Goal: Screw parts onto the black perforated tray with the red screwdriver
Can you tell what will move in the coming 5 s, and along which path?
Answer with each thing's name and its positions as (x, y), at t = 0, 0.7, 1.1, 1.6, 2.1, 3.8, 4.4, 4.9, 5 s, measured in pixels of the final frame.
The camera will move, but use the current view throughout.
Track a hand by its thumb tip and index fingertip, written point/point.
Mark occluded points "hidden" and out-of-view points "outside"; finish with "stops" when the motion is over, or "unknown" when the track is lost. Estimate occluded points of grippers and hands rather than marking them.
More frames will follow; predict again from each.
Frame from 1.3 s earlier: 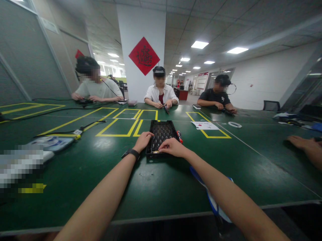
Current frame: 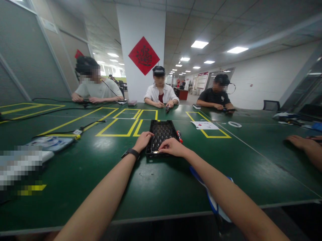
red and black screwdriver: (180, 139) (180, 139) (180, 139) (180, 139) (180, 139) (184, 121) (172, 121) (168, 121) (169, 121)
left hand: (150, 135)/(154, 136) (150, 135)/(154, 136) (149, 135)/(154, 136) (149, 134)/(153, 136) (149, 135)/(154, 136) (150, 140)/(152, 138) (162, 144)/(161, 143) stops
right hand: (160, 152)/(159, 151) (162, 135)/(163, 135) (160, 134)/(162, 134) (155, 148)/(153, 147) (154, 150)/(154, 150) (180, 126)/(178, 129) (166, 129)/(163, 130) (162, 132)/(158, 134) (163, 132)/(158, 132)

